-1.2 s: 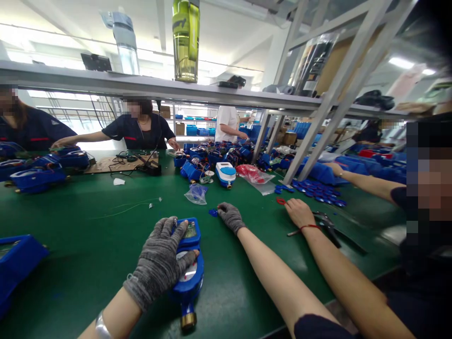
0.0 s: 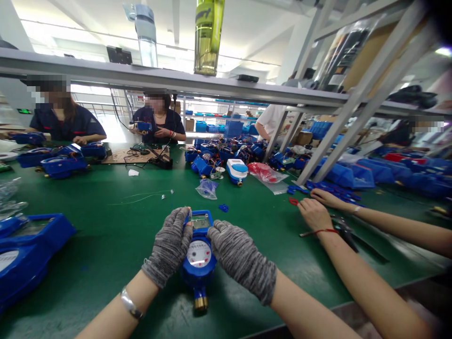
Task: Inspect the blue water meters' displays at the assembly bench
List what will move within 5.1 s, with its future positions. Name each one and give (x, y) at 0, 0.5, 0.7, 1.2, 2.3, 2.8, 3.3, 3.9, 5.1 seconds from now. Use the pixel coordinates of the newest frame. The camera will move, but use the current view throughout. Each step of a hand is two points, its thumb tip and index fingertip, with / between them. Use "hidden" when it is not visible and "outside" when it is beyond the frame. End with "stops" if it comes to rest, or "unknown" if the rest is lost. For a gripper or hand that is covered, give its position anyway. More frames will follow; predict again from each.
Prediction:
left hand: (189, 223)/(188, 209) (185, 224)/(182, 211) (184, 224)/(179, 212) (182, 225)/(177, 213) (181, 226)/(178, 215) (180, 226)/(176, 216) (181, 226)/(178, 213) (182, 227)/(177, 214) (178, 227)/(179, 213)
right hand: (211, 242)/(207, 233) (214, 248)/(209, 246) (214, 237)/(211, 233) (208, 238)/(201, 230) (231, 211)/(231, 212) (234, 212)/(233, 213) (233, 214)/(233, 214) (235, 215)/(236, 213) (177, 246)/(178, 237)

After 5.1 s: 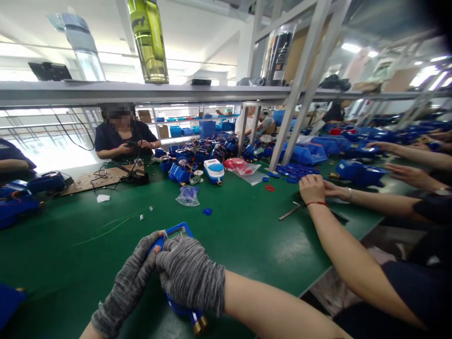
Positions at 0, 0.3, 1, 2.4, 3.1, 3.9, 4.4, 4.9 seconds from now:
blue water meter: (177, 270) (178, 268) (175, 273) (191, 257) (190, 258) (191, 257) (186, 259) (183, 261)
left hand: (156, 251)/(158, 233) (156, 250)/(158, 233) (164, 250)/(156, 233) (189, 279)/(182, 238) (192, 277)/(182, 238) (191, 276)/(182, 238) (171, 275)/(176, 240) (167, 259)/(183, 242)
right hand: (158, 274)/(159, 263) (156, 281)/(158, 267) (167, 276)/(165, 262) (223, 227)/(222, 228) (215, 248)/(214, 245) (208, 245)/(204, 243) (211, 256)/(207, 241) (213, 212)/(215, 211)

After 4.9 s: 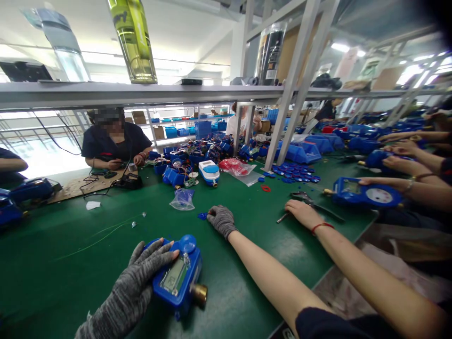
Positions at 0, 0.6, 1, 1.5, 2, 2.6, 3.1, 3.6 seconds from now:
left hand: (158, 272)/(174, 253) (159, 261)/(174, 250) (161, 268)/(171, 254) (162, 268)/(171, 253) (163, 266)/(172, 252) (164, 264)/(174, 251) (162, 265)/(173, 252) (152, 296)/(162, 255)
right hand: (209, 215)/(210, 215) (214, 227)/(214, 227) (215, 225)/(215, 225) (214, 229)/(213, 229) (202, 259)/(200, 254) (207, 268)/(202, 264) (195, 262)/(190, 254) (202, 242)/(198, 241)

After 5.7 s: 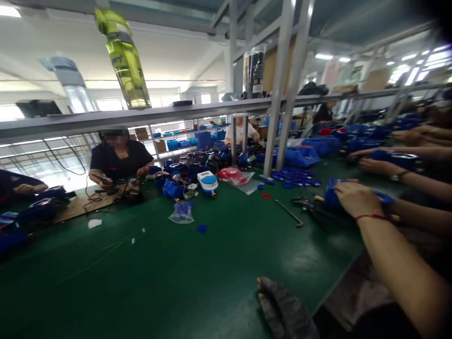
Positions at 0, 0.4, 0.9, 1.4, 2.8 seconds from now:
right hand: (269, 309)/(263, 287) (264, 306)/(262, 291) (265, 301)/(262, 290) (265, 296)/(264, 288) unknown

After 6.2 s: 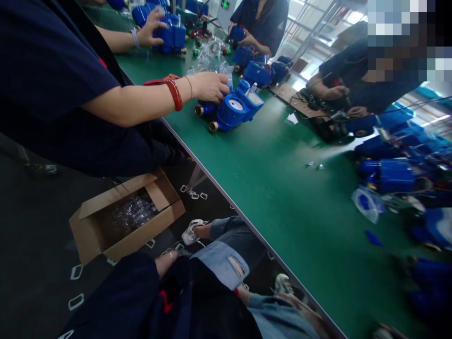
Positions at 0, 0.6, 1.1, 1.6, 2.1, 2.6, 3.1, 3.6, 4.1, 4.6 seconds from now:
blue water meter: (432, 290) (432, 290) (432, 290) (363, 285) (303, 248) (302, 251) (299, 247) (307, 251) stops

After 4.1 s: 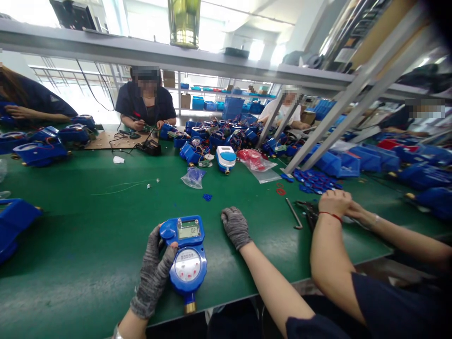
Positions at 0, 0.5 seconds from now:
right hand: (224, 215)/(223, 214) (208, 247)/(204, 246)

